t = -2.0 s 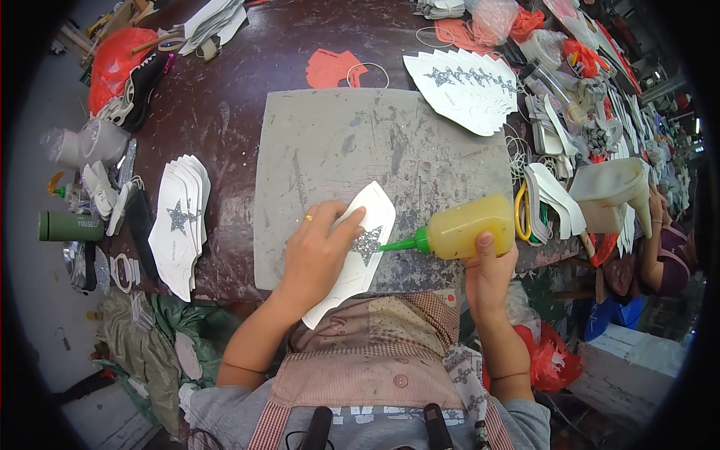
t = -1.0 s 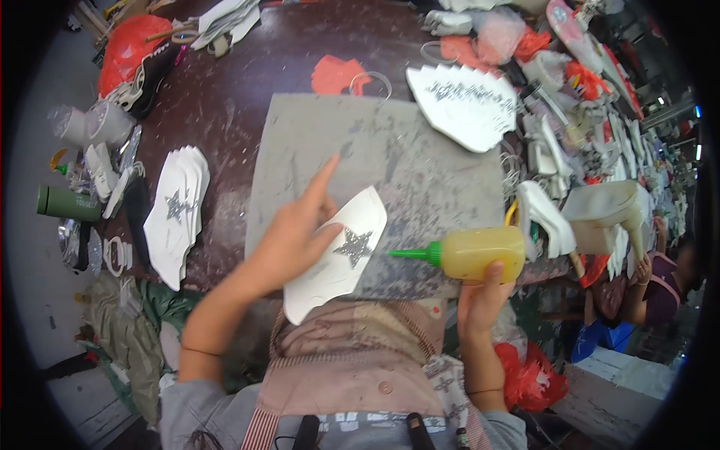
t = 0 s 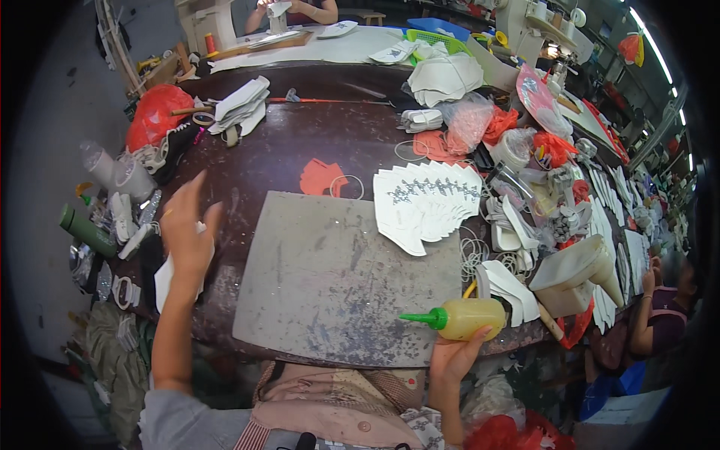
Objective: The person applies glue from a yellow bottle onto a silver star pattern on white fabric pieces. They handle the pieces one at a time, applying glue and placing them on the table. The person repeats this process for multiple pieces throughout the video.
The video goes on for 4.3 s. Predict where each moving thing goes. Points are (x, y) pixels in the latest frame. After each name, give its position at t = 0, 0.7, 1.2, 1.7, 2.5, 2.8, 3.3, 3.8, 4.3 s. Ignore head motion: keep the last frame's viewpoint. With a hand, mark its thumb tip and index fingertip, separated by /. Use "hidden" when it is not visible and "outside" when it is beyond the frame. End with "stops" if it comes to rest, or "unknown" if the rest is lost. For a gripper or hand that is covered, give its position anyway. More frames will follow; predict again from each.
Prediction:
yellow glue bottle with green nozzle: (466, 319) (460, 313) (418, 296) (411, 313) (413, 312) (413, 324) (404, 333) (421, 329) (467, 304)
white fabric piece with silver star: (168, 278) (206, 272) (309, 335) (312, 333) (319, 324) (319, 324) (318, 324) (303, 324) (378, 215)
left hand: (220, 210)/(203, 177) (206, 270)/(204, 255) (322, 328)/(336, 315) (314, 333)/(333, 315) (321, 315)/(323, 293) (322, 315)/(323, 293) (324, 314)/(323, 293) (312, 302)/(304, 251) (361, 197)/(338, 160)
right hand: (490, 328)/(477, 303) (485, 321)/(476, 297) (435, 294)/(436, 284) (423, 313)/(429, 301) (425, 316)/(434, 301) (431, 327)/(433, 311) (410, 344)/(421, 324) (436, 340)/(446, 314) (492, 316)/(485, 294)

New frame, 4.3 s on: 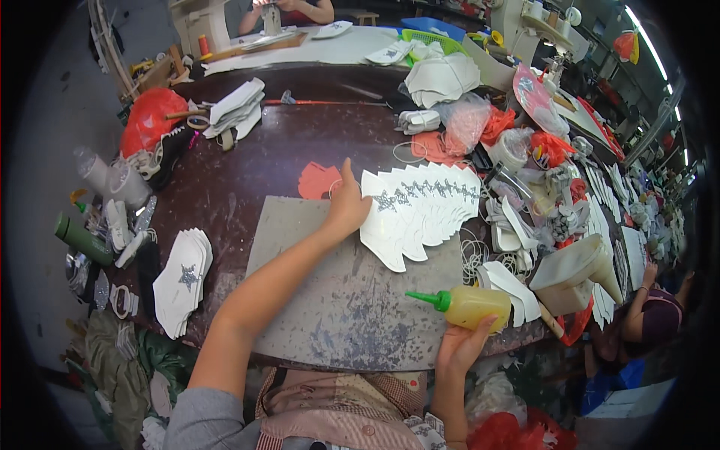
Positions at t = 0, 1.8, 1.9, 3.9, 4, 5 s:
yellow glue bottle with green nozzle: (471, 307) (443, 305) (442, 304) (399, 346) (403, 343) (469, 312)
white fabric piece with silver star: hidden (317, 341) (317, 341) (326, 331) (327, 332) (350, 155)
left hand: (366, 200)/(343, 162) (327, 333)/(341, 316) (327, 334)/(341, 318) (327, 318)/(331, 300) (327, 318)/(330, 300) (349, 134)/(345, 110)
right hand: (496, 319)/(489, 297) (468, 305)/(464, 289) (464, 302)/(461, 288) (409, 351)/(424, 332) (409, 352)/(425, 333) (492, 323)/(482, 299)

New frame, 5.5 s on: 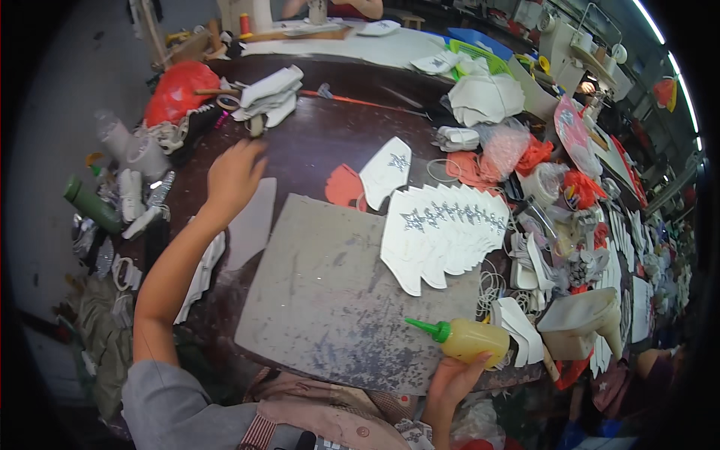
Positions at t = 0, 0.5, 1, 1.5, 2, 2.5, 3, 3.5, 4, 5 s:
yellow glue bottle with green nozzle: (469, 341) (473, 329) (475, 327) (464, 329) (430, 306) (431, 324) (442, 336) (416, 340) (406, 353) (407, 361)
white fabric piece with silver star: (253, 223) (248, 206) (301, 350) (311, 348) (315, 346) (313, 347) (319, 340) stops
left hand: (265, 162)/(262, 150) (250, 199)/(246, 178) (310, 379)/(316, 344) (316, 351)/(327, 311) (321, 344)/(338, 329) (320, 344)/(338, 328) (322, 334)/(331, 314) stops
right hand: (492, 355)/(486, 329) (493, 341)/(491, 319) (495, 340)/(490, 318) (484, 340)/(480, 319) (443, 303)/(443, 295) (445, 323)/(449, 312) (460, 339)/(459, 326) (434, 340)/(441, 329) (418, 357)/(426, 340) (413, 372)/(436, 349)

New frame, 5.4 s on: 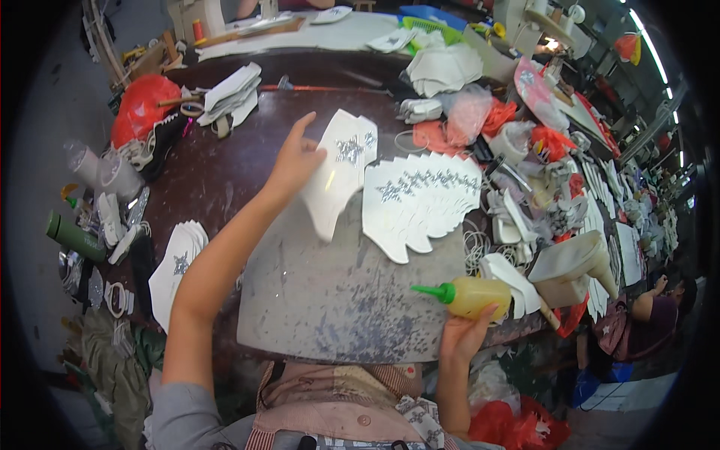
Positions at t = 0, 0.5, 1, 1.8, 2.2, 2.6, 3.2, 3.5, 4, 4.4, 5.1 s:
yellow glue bottle with green nozzle: (474, 298) (458, 293) (452, 294) (457, 294) (457, 292) (457, 292) (447, 288) stops
white fabric piece with silver star: (335, 172) (336, 151) (343, 152) stops
left hand: (322, 154)/(312, 117) (324, 140)/(316, 121) (153, 268)/(142, 254) (169, 271)/(158, 257) (170, 270)/(159, 257) (170, 270)/(154, 252) outside (319, 430)/(335, 397) (309, 410)/(323, 368) (312, 416)/(327, 374) (319, 408)/(335, 361)
right hand: (496, 307)/(487, 285) (481, 304)/(476, 283) (476, 301)/(468, 285) (480, 301)/(474, 286) (480, 299)/(473, 284) (478, 299)/(471, 283) (469, 296)/(460, 281) stops

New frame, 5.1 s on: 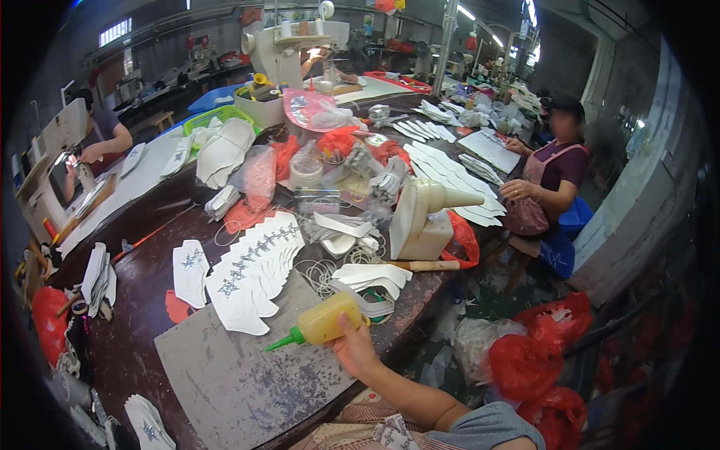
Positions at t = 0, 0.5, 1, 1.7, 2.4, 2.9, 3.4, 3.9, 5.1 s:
yellow glue bottle with green nozzle: (325, 321) (329, 320) (353, 310) (349, 306) (317, 328) (308, 324) (325, 345) (301, 339) (321, 381)
white fabric piece with silver star: (147, 427) (147, 427) (147, 427) (150, 438) (266, 414) (267, 414) (271, 417) (264, 415) hidden
left hand: (200, 442)/(176, 405) outside/(177, 421) unknown
right hand: (344, 313)/(333, 305) (347, 313)/(337, 303) (367, 308)/(352, 299) (366, 299)/(352, 290) (326, 316)/(322, 310) (311, 315)/(312, 307) (331, 335)/(330, 324) (309, 334)/(314, 322) (324, 383)/(331, 357)

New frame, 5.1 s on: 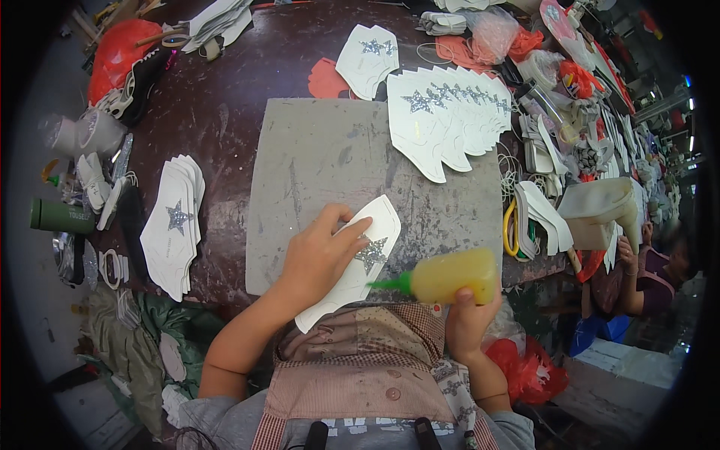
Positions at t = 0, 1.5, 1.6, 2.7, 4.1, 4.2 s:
yellow glue bottle with green nozzle: (449, 278) (502, 225) (504, 226) (480, 226) (461, 237) (465, 234)
white fabric piece with silver star: (169, 229) (169, 229) (169, 229) (340, 271) (351, 256) (351, 256)
right hand: (464, 289)/(469, 258) (530, 238)/(516, 211) (530, 239)/(516, 212) (505, 225)/(497, 208) (482, 238)/(481, 222) (483, 234)/(482, 220)

